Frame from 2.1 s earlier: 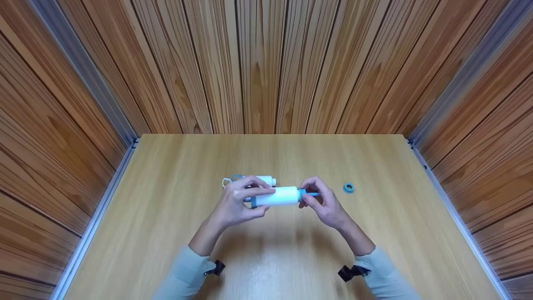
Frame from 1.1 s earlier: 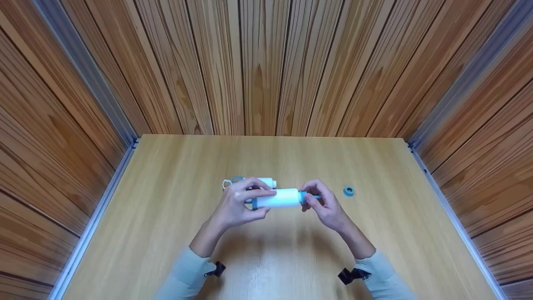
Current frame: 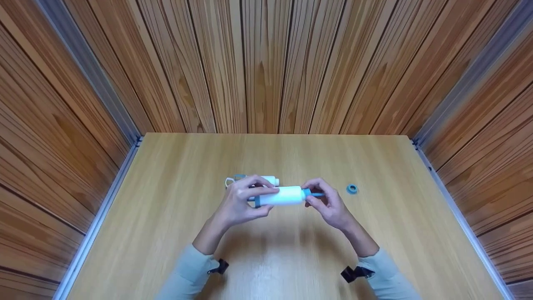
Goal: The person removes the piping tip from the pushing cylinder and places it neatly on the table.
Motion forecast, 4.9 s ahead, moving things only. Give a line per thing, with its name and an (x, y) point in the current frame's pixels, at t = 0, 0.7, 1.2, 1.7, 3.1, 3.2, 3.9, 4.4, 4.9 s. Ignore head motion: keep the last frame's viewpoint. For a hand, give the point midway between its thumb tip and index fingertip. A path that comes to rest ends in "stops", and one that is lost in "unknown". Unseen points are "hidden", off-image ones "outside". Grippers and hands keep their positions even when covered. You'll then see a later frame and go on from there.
white piping cylinder: (277, 196) (277, 196) (272, 194) (264, 188) (258, 190) (258, 191) (256, 198) (257, 205) (257, 207)
left hand: (280, 199) (279, 199) (274, 196) (265, 190) (261, 194) (260, 194) (259, 202) (260, 208) (260, 209)

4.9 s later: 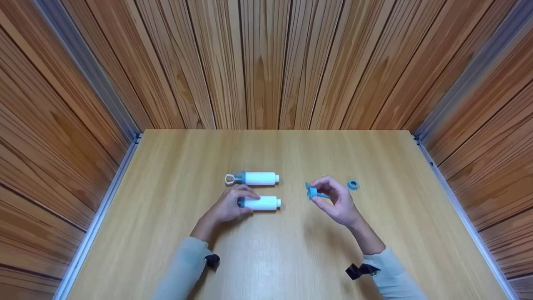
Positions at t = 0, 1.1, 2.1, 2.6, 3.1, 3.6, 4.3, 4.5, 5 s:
thin blue piping tip: (322, 195) (320, 194) (309, 200) (305, 199) (303, 199) (300, 199) (299, 199) (298, 199) (295, 195)
blue screw ring: (312, 193) (310, 192) (300, 196) (296, 196) (293, 196) (292, 197) (291, 198) (290, 196) (287, 193)
left hand: (260, 205) (261, 202) (273, 194) (283, 195) (288, 196) (291, 198) (293, 197) (292, 197) (288, 195)
right hand: (317, 194) (315, 193) (305, 199) (301, 198) (299, 198) (296, 198) (296, 199) (298, 198) (301, 198)

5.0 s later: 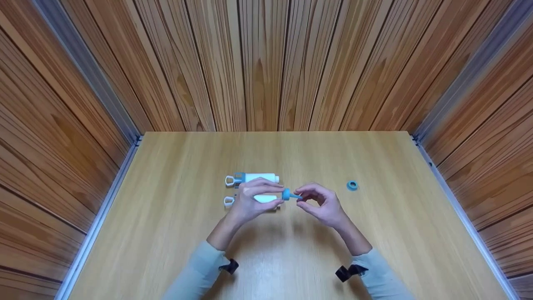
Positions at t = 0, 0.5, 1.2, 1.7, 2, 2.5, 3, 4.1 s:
blue screw ring: (286, 194) (287, 194) (289, 196) (289, 196) (289, 194) (291, 196) (292, 195) (305, 193)

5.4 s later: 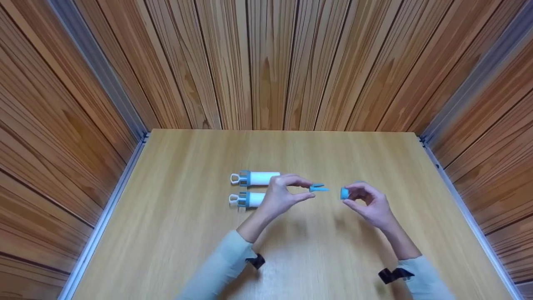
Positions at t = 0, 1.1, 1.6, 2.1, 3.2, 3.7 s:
thin blue piping tip: (318, 189) (328, 197) (325, 202) stops
blue screw ring: (344, 193) (362, 200) (361, 204) stops
left hand: (317, 190) (327, 198) (325, 204) (324, 205) (323, 206) (324, 200)
right hand: (350, 197) (366, 202) stops

